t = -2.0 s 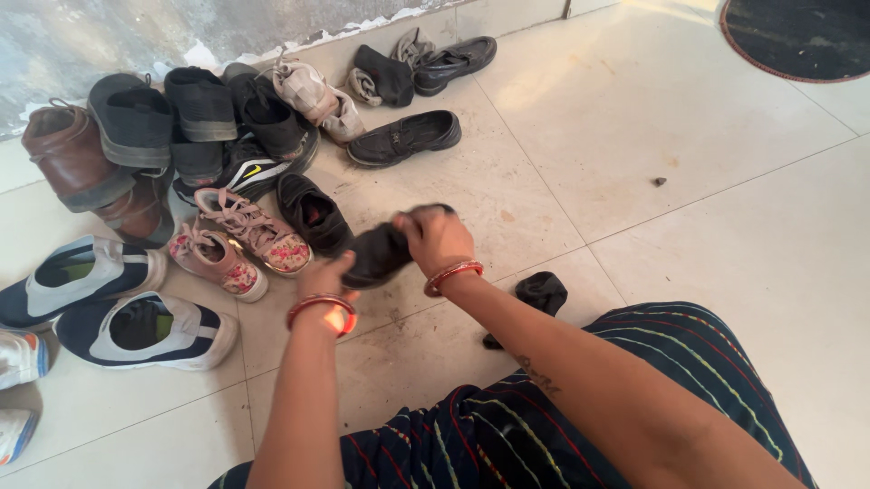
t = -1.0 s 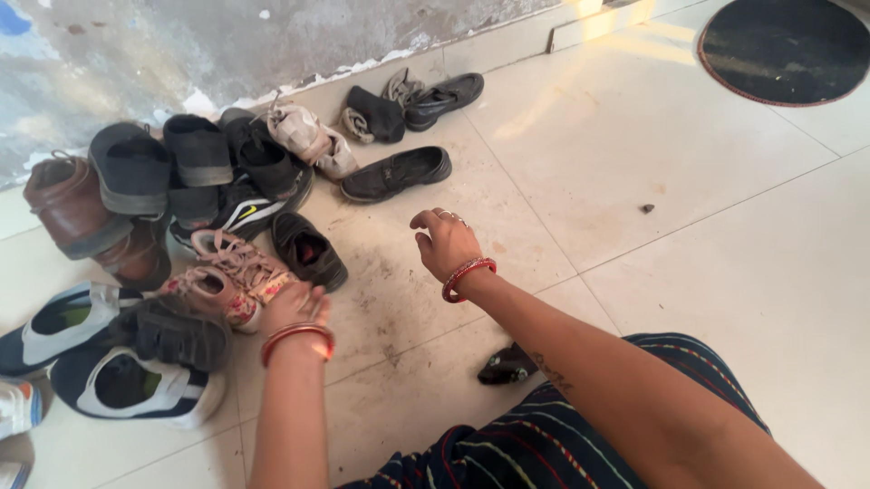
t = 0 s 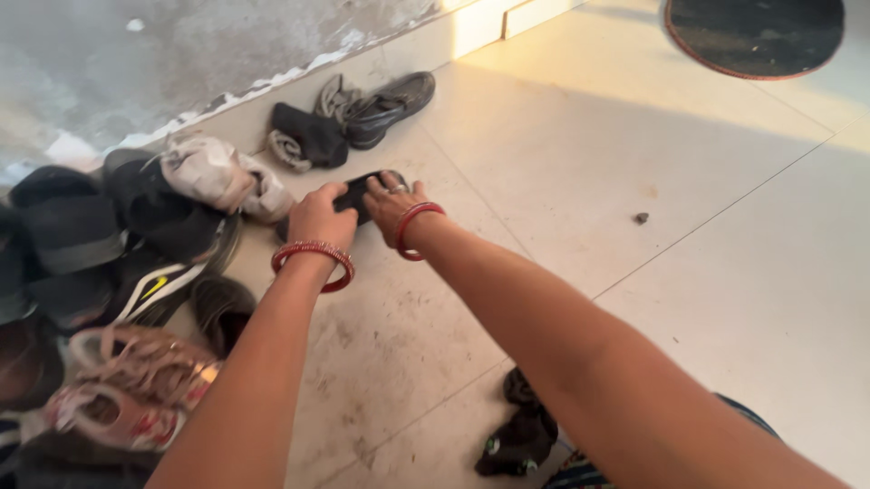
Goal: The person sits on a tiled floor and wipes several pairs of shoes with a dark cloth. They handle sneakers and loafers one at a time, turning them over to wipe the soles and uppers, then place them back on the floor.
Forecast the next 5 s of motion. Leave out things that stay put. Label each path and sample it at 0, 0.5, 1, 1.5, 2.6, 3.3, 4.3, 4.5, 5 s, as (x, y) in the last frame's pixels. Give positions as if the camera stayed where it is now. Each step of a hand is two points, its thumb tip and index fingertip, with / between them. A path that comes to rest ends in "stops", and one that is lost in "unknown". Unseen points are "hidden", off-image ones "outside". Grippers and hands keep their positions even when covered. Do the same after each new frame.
black loafer with metal buckle: (351, 201) (341, 212) (410, 265) (427, 316) (427, 316) (419, 291) (552, 253) stops
black loafer with metal buckle: (390, 107) (390, 107) (390, 107) (390, 107) (388, 115) (380, 170) (430, 247) (440, 255) (424, 275)
dark wiping cloth: (519, 428) (519, 428) (519, 428) (519, 428) (519, 428) (519, 428) (519, 428) (505, 435) (443, 444)
left hand: (352, 211)/(344, 186) (347, 236)/(344, 216) (358, 295)/(359, 281) (350, 257)/(351, 242) (373, 168)/(366, 132) (396, 193)/(375, 184) (457, 291)/(448, 280) (522, 433)/(499, 354) (444, 436)/(464, 417)
right hand: (392, 230)/(371, 200) (387, 234)/(381, 225) (419, 329)/(413, 319) (387, 261)/(380, 223) (438, 171)/(422, 136) (401, 322)/(421, 303) (476, 253)/(459, 241) (434, 264)/(440, 256) (448, 316)/(444, 317)

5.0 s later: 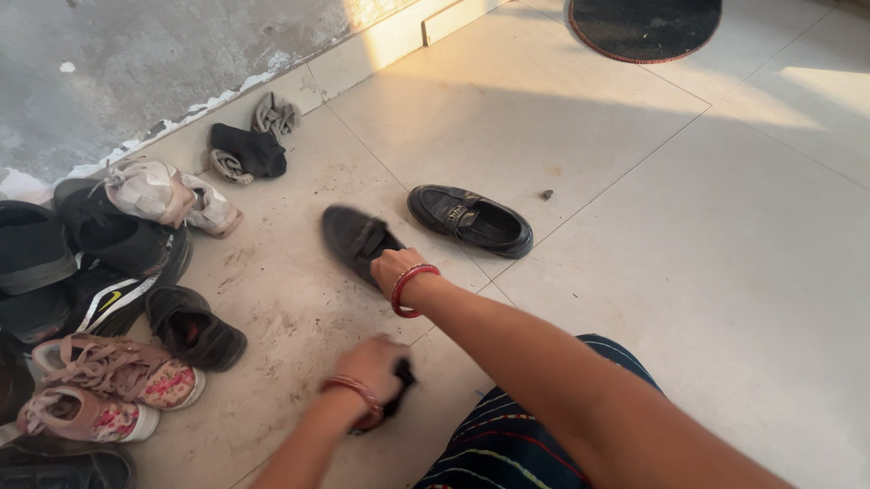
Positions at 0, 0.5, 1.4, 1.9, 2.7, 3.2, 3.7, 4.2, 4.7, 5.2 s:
black loafer with metal buckle: (367, 247) (361, 349) (348, 337) (349, 329) (364, 341) (364, 329) (362, 338) (364, 334) (350, 328) (359, 328)
dark wiping cloth: (393, 386) (284, 355) (274, 328) (334, 314) (298, 411) stops
left hand: (390, 376)/(408, 361) (281, 344)/(271, 323) (283, 325)/(257, 308) (339, 328)/(338, 298) (384, 310)/(392, 303) (381, 310)/(386, 305) (399, 313)/(402, 301) (383, 306)/(383, 297) (407, 329)/(413, 321) (408, 355)/(414, 323)
right hand: (393, 283)/(391, 284) (355, 324)/(375, 317) (353, 294)/(367, 310) (362, 259)/(355, 302) (417, 298)/(424, 285) (416, 287)/(420, 284) (417, 287)/(420, 282) (423, 299)/(421, 282) (421, 291)/(428, 285) (434, 291)/(430, 297)

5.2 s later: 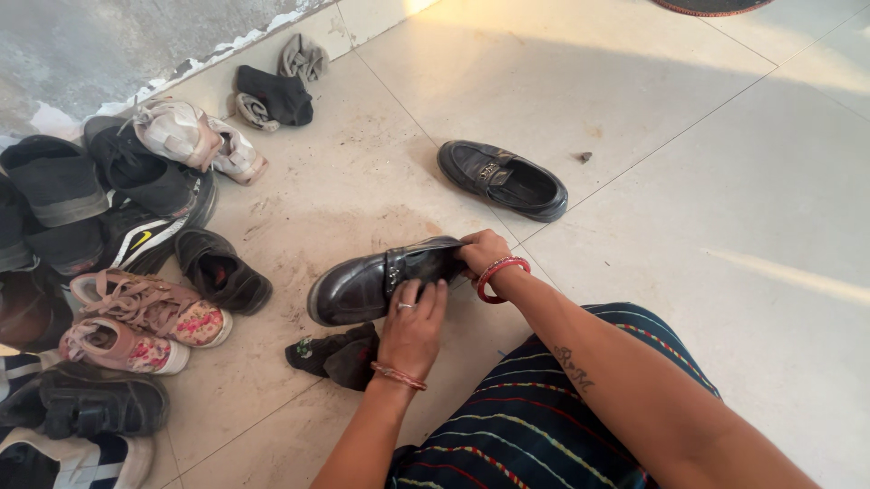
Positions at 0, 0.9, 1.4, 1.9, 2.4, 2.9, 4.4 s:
black loafer with metal buckle: (386, 278) (379, 268) (378, 261) (380, 276) (380, 276) (381, 278) (386, 269)
dark wiping cloth: (334, 355) (334, 355) (334, 355) (334, 355) (334, 355) (334, 355) (350, 320)
left hand: (431, 311)/(438, 280) (420, 262)/(418, 259) (419, 253)/(420, 251) (423, 266)/(429, 252) (418, 293)/(424, 269) (429, 278)/(437, 252) (360, 327)/(344, 299)
right hand: (458, 251)/(454, 256) (453, 253)/(447, 257) (447, 232)/(445, 248) (446, 236)/(442, 245) (444, 238)/(438, 246) (442, 241)/(442, 246) (429, 281)/(439, 279)

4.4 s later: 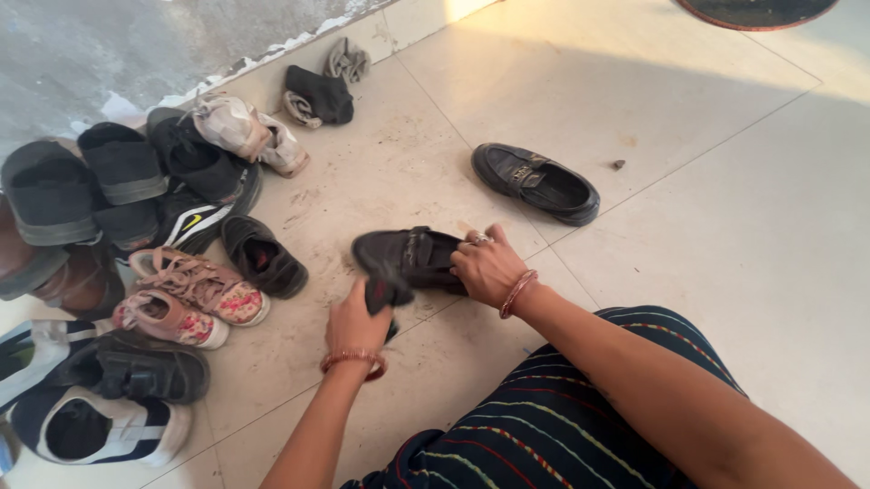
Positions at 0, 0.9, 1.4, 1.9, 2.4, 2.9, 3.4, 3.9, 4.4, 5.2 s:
black loafer with metal buckle: (415, 258) (446, 227) (446, 233) (445, 226) (440, 225) (427, 271) (431, 269) (432, 270) (437, 284) (451, 284)
dark wiping cloth: (385, 296) (399, 255) (397, 243) (419, 266) (425, 246) hidden hidden hidden (381, 278) (402, 323)
left hand: (387, 311)/(373, 284) (420, 263)/(404, 241) (401, 265)/(385, 229) (448, 286)/(450, 248) (436, 259)/(439, 227) (394, 303)/(386, 285) (394, 309)/(398, 295) (369, 290)/(368, 273) (390, 297)/(387, 279) (408, 327)/(403, 310)
right hand: (455, 272)/(464, 270) (456, 255)/(449, 253) (454, 274)/(446, 269) (470, 282)/(445, 256) (450, 274)/(457, 267) (496, 270)/(467, 270) (469, 264)/(447, 260) (470, 269)/(447, 264) (443, 267)/(439, 262) (456, 243)/(450, 257)

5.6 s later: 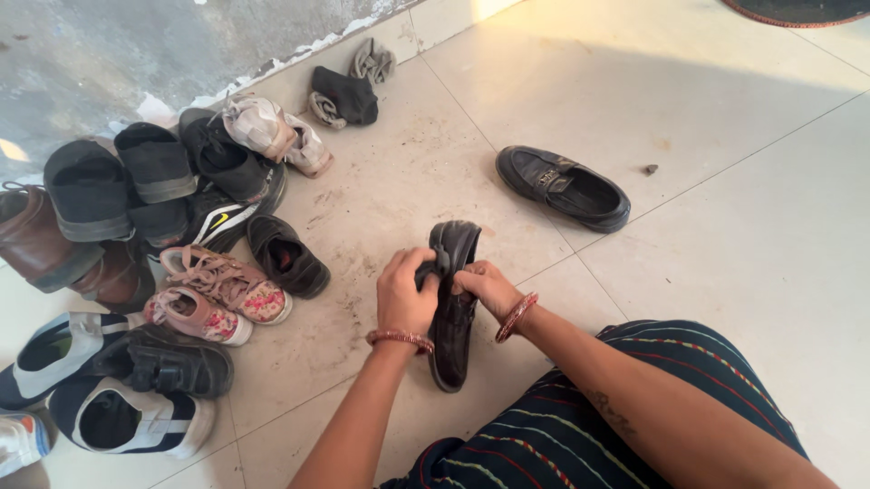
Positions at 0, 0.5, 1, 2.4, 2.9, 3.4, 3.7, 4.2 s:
black loafer with metal buckle: (453, 304) (457, 319) (460, 314) (467, 272) (463, 282) (474, 285) (471, 300) (475, 263)
dark wiping cloth: (431, 269) (468, 245) (453, 218) (313, 361) stops
left hand: (433, 274)/(432, 252) (453, 263)/(463, 250) (446, 228)/(452, 211) (431, 311)/(436, 280) (484, 289)/(453, 260) (493, 297)/(451, 259) (498, 274)/(462, 252) (449, 252)/(455, 298)
right hand: (456, 283)/(459, 295) (452, 285)/(466, 297) (438, 317)/(462, 311) (507, 211)/(460, 228) (480, 241)/(443, 246) (491, 212)/(471, 209) (475, 225)/(464, 221) (461, 212)/(470, 186)

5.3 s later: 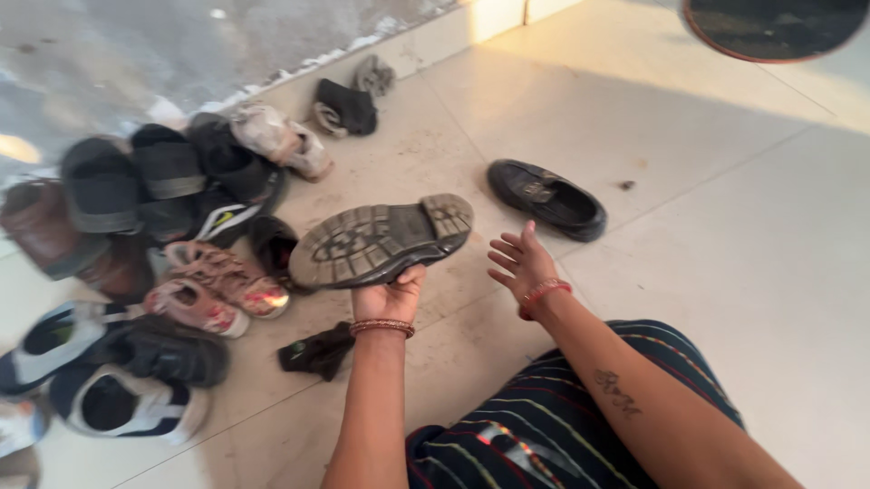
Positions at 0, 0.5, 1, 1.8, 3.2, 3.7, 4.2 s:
black loafer with metal buckle: (546, 198) (546, 198) (546, 198) (546, 198) (543, 195) (479, 246) (449, 280)
black loafer with metal buckle: (383, 242) (408, 245) (396, 206) (338, 217) stops
dark wiping cloth: (317, 352) (317, 352) (317, 352) (317, 352) (317, 352) (345, 344) (342, 335)
left hand: (370, 253)/(380, 249) (391, 248)/(403, 246) (377, 218)/(386, 214) (334, 202)/(322, 188) (414, 263)/(409, 250) (359, 291)/(363, 277) (342, 342)/(339, 323)
right hand: (530, 220)/(500, 234) (535, 209)/(468, 236) (537, 209)/(496, 225) (515, 211)/(484, 222) (550, 230)/(542, 226) (513, 276)/(487, 270) (472, 266)/(478, 265)

